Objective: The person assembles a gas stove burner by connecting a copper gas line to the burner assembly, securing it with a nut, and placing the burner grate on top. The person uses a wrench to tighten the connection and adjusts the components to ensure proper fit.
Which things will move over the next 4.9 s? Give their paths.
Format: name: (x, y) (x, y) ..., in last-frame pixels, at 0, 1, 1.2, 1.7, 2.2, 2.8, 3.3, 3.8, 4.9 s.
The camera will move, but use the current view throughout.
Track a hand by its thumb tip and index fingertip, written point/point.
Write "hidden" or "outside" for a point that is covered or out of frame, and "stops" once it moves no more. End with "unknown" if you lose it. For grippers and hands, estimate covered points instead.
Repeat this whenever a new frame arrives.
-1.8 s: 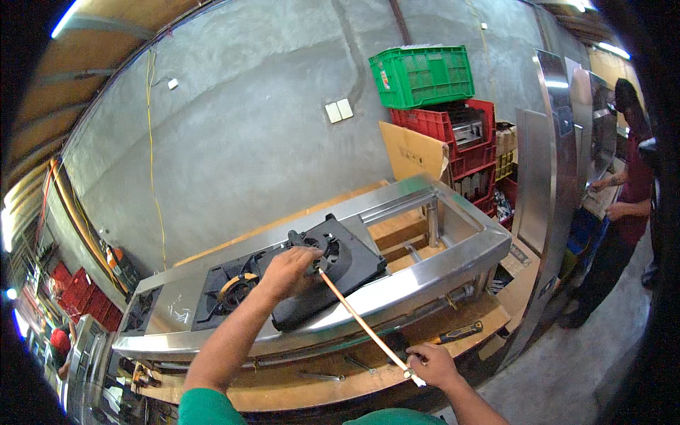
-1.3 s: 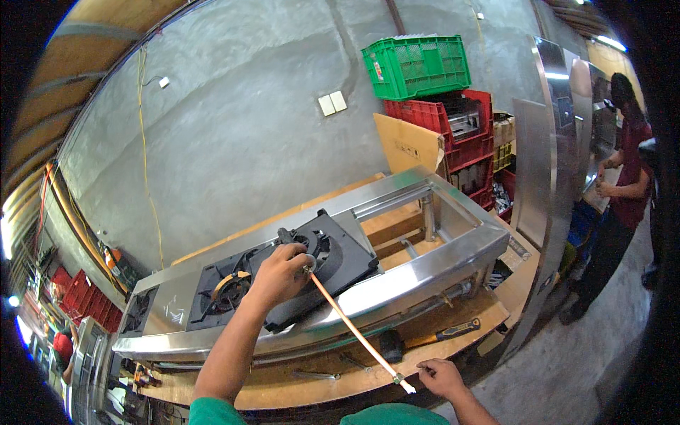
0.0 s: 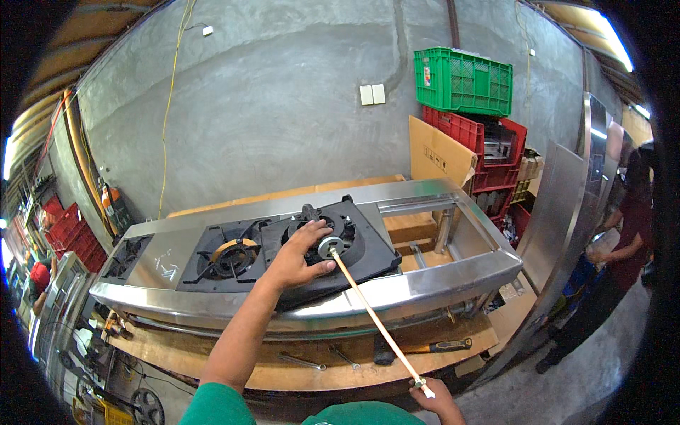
black cast-iron burner assembly: (333, 246) (334, 242) (334, 242) (334, 241) (335, 241) (329, 248) (311, 239) (329, 236) (335, 268)
copper gas tube with fittings: (378, 322) (379, 318) (379, 318) (376, 319) (376, 319) (383, 318) (375, 266) (341, 284) (209, 306)
left hand: (334, 269)/(328, 230) (335, 261)/(328, 227) (335, 262)/(329, 227) (336, 264)/(328, 226) (336, 264)/(328, 227) (337, 261)/(330, 229) (356, 241)/(345, 240) (324, 249)/(316, 254) (280, 269)/(273, 267)
right hand: (410, 391)/(413, 383) (408, 392)/(409, 385) (407, 392)/(410, 385) (407, 392)/(409, 384) (407, 393)/(410, 385) (406, 322)/(406, 307) (355, 225)/(330, 208) (312, 224)/(301, 230) (309, 269)/(292, 245)

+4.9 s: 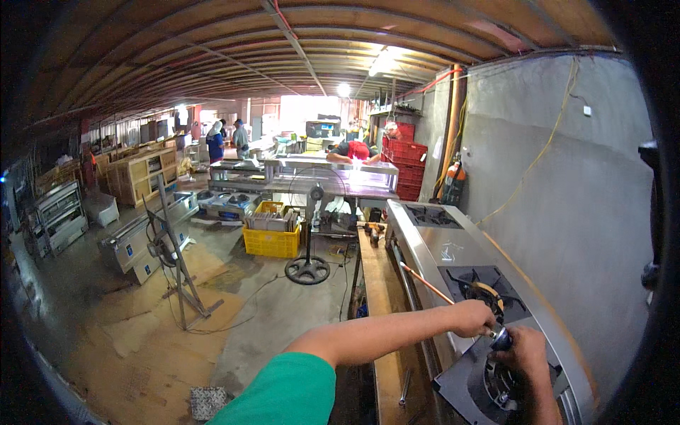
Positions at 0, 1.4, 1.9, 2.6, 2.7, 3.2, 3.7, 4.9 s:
copper gas tube with fittings: (438, 293) (443, 295) (448, 288) (451, 289) (452, 290) (455, 289) (454, 289) (448, 288)
left hand: (486, 336)/(486, 330) (484, 324)/(484, 321) (485, 317)/(485, 315) (491, 312)/(484, 308) (493, 311)/(485, 308) (495, 307)/(490, 303) (495, 304)/(489, 301) (491, 297)/(486, 295)
right hand: (493, 359)/(509, 337) (488, 343)/(505, 327) (492, 338)/(510, 324) (494, 334)/(515, 317) (495, 332)/(516, 315) (499, 328)/(517, 317) (505, 327)/(519, 314) (508, 331)/(513, 331)

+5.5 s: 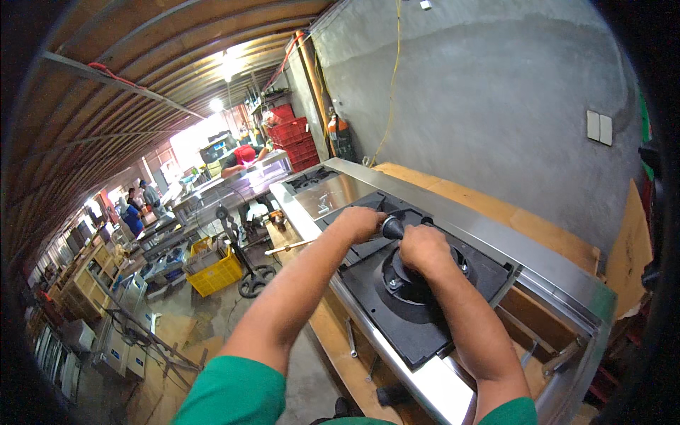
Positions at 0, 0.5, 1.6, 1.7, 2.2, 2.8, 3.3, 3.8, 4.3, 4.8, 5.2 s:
black cast-iron burner assembly: (422, 285) (417, 285) (420, 281) (418, 282) (418, 282) (403, 278) (390, 280) (395, 279) (385, 280) (414, 284) (419, 270)
copper gas tube with fittings: (313, 241) (299, 254) (321, 244) (320, 250) (312, 254) (305, 256) (300, 258) (311, 252) (307, 254) (359, 262) (380, 277)
left hand: (377, 233)/(383, 220) (369, 231)/(383, 222) (365, 221)/(361, 223) (366, 221)/(362, 222) (360, 219)/(357, 218) (343, 230)/(334, 218) (327, 228)/(321, 228) (332, 230)/(323, 230) (331, 227)/(324, 231) (351, 245)/(354, 230) (372, 254)/(386, 226)
right hand: (409, 243)/(411, 241) (396, 241)/(409, 239) (399, 239)/(409, 237) (404, 237)/(408, 237) (397, 237)/(399, 238) (392, 244)/(387, 241) (381, 236)/(377, 231) (389, 238)/(385, 234) (380, 237)/(378, 237) (409, 240)/(409, 231) (367, 260)/(382, 259)

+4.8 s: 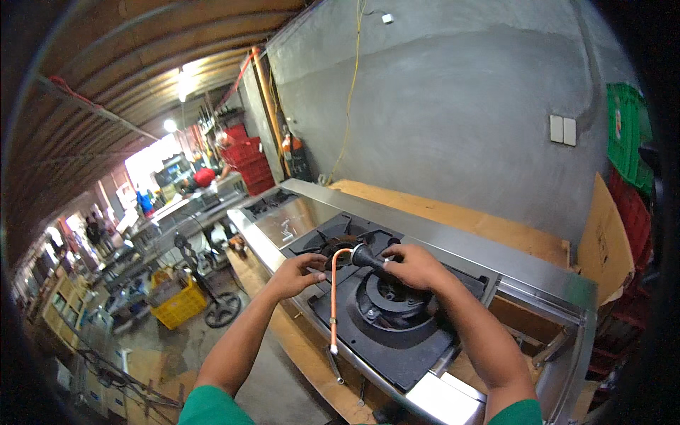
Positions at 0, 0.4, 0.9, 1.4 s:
copper gas tube with fittings: (334, 292) (359, 306) (358, 310) (355, 289)
left hand: (325, 276)/(324, 259) (348, 283)/(359, 253) (342, 282)/(353, 272) (341, 282)/(348, 276)
right hand: (386, 266)/(384, 256) (347, 293)/(361, 289) (336, 292)/(345, 293) (338, 285)/(351, 289)

